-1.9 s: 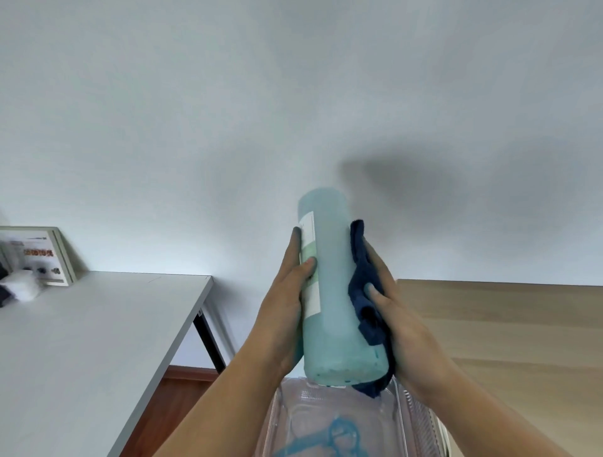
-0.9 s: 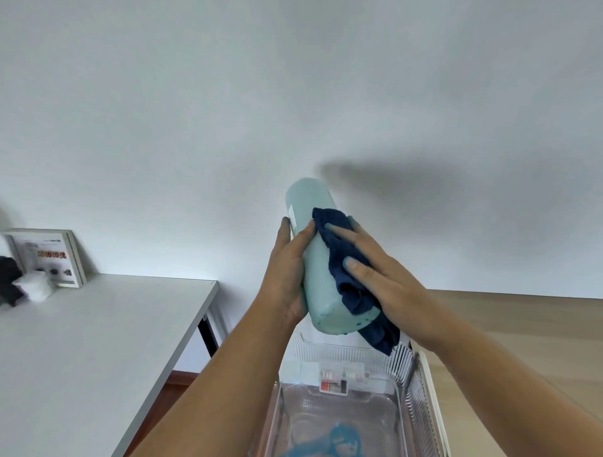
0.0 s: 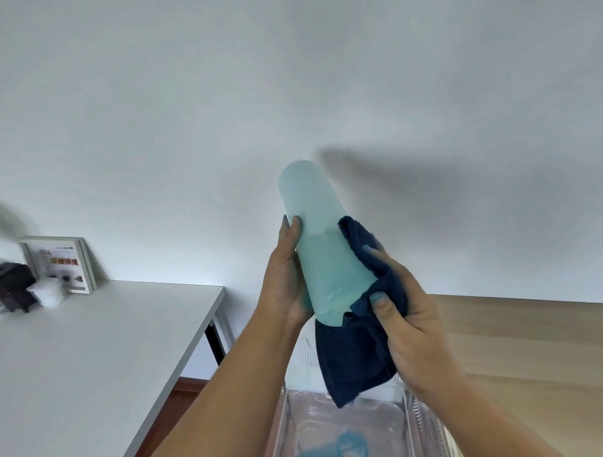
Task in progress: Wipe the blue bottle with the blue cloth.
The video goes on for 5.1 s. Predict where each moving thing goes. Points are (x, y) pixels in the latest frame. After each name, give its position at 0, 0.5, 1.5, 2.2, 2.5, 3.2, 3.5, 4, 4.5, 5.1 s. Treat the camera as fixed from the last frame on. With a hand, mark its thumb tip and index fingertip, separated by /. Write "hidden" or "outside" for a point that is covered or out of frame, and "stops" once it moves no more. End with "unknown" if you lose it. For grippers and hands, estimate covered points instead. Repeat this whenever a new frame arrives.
light blue plastic bottle: (322, 243) (326, 249) (330, 245) (326, 235) (324, 222) (330, 226) (337, 216) (332, 211) (331, 222) (327, 243)
dark blue cloth: (363, 320) (369, 309) (374, 314) (379, 295) (358, 278) (386, 288) (370, 274) (372, 273) (380, 284) (379, 332)
left hand: (309, 217)/(324, 218) (314, 228)/(328, 229) (332, 232)/(328, 218) (335, 233)/(330, 217) (336, 227)/(338, 234) (334, 229)/(338, 206) (336, 223)/(357, 227) (337, 215)/(350, 220) (332, 225)/(348, 228) (329, 237)/(334, 229)
right hand: (363, 292)/(360, 256) (364, 277)/(362, 246) (371, 291)/(366, 254) (373, 291)/(359, 261) (356, 292)/(341, 263) (382, 292)/(367, 251) (379, 292)/(356, 256) (385, 288)/(358, 249) (378, 270)/(359, 256) (392, 298)/(365, 260)

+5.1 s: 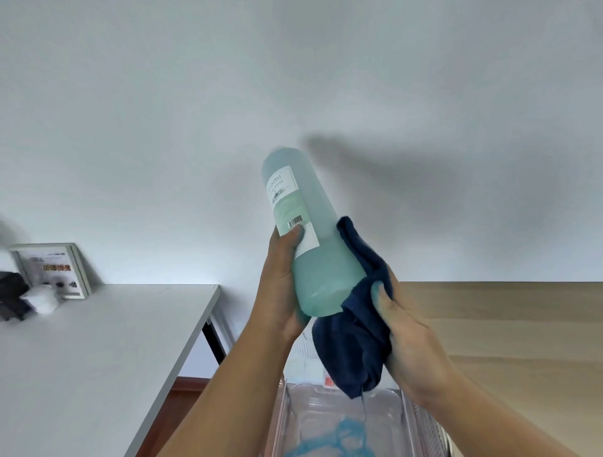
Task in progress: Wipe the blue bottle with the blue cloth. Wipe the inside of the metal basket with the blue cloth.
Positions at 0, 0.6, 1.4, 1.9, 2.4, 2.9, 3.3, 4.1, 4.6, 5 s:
light blue plastic bottle: (311, 234) (347, 251) (337, 246) (352, 255) (350, 277) (325, 316) (301, 349) (304, 362) (297, 369) (297, 368)
dark blue cloth: (360, 316) (373, 216) (368, 267) (390, 240) (373, 209) (370, 346) (361, 396) (376, 428) (387, 421) (358, 410)
left hand: (311, 227)/(318, 220) (346, 247)/(342, 227) (326, 251)/(316, 200) (343, 244)/(340, 217) (346, 269)/(354, 252) (348, 346)/(324, 302) (317, 375)/(292, 334) (317, 386)/(290, 348) (310, 407)/(277, 358) (286, 425)/(277, 381)
right hand: (371, 282)/(346, 247) (368, 224)/(359, 187) (356, 272)/(361, 212) (378, 239)/(367, 200) (366, 205)/(357, 175) (358, 312)/(344, 294) (356, 370)/(342, 349) (374, 403)/(361, 384) (385, 396)/(368, 378) (361, 415)/(350, 397)

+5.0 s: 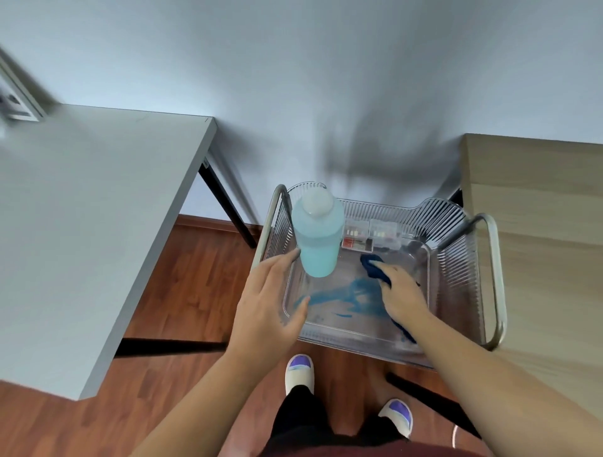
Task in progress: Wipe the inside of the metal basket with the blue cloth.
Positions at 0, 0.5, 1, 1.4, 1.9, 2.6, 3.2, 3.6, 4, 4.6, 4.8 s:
dark blue cloth: (379, 273) (372, 292) (375, 299) (381, 313) (361, 312) (308, 316) (300, 311) (384, 289) (345, 300) (365, 325) (324, 318)
left hand: (306, 297)/(297, 249) (291, 229)/(272, 191) (284, 227)/(272, 185) (281, 229)/(272, 185) (270, 223)/(269, 190) (272, 227)/(270, 191) (270, 225)/(269, 191) stops
right hand: (382, 279)/(372, 260) (376, 304)/(366, 279) (380, 303)/(369, 281) (394, 316)/(375, 306) (372, 321)/(353, 298) (328, 326)/(305, 319) (316, 319)/(293, 305) (394, 295)/(380, 277) (357, 301)/(343, 290) (380, 329)/(369, 316) (345, 326)/(330, 315)

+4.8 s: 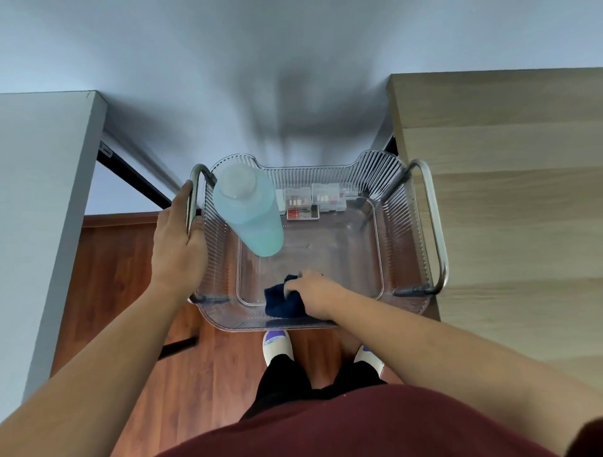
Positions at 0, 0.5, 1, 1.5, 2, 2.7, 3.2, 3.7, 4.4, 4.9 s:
dark blue cloth: (284, 299) (361, 250) (322, 273) (291, 279) (313, 293) (303, 297) (314, 246) (294, 285) (343, 253) (512, 316)
left hand: (197, 214)/(190, 177) (199, 215)/(194, 173) (199, 215)/(193, 174) (199, 216)/(191, 176) (199, 211)/(189, 178) (198, 213)/(187, 177) (198, 209)/(187, 177) (197, 209)/(188, 178) (266, 258)/(268, 213) (520, 284)/(529, 307)
right hand: (306, 301)/(289, 293) (374, 246)/(368, 234) (337, 279)/(324, 263) (304, 282)/(291, 271) (332, 304)/(315, 287) (311, 296)/(299, 298) (331, 251)/(315, 241) (302, 292)/(290, 278) (368, 257)/(345, 244) (529, 287)/(511, 271)

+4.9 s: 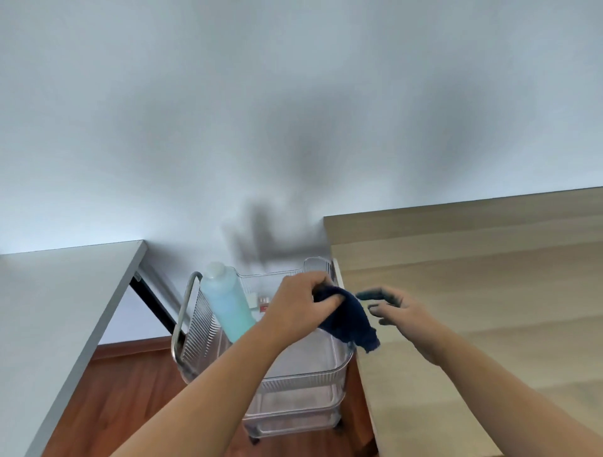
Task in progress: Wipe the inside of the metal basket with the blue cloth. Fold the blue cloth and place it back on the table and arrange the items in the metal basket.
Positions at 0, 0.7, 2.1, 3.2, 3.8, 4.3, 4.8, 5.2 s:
light blue plastic bottle: (227, 302) (227, 302) (227, 302) (227, 302) (230, 300) (261, 308) (316, 274) (317, 267)
dark blue cloth: (347, 318) (408, 343) (425, 387) (415, 358) stops
left hand: (338, 295)/(335, 301) (408, 324)/(396, 321) (408, 402)/(400, 371) (275, 346)/(254, 308) (223, 307)/(215, 276) (255, 309)/(250, 279) (309, 283)/(306, 252) (313, 273)/(307, 243)
right hand: (371, 311)/(354, 300) (441, 326)/(439, 331) (463, 400)/(453, 390) (333, 341)/(324, 310) (229, 308)/(234, 268) (262, 308)/(265, 275) (317, 280)/(321, 250) (321, 271)/(325, 244)

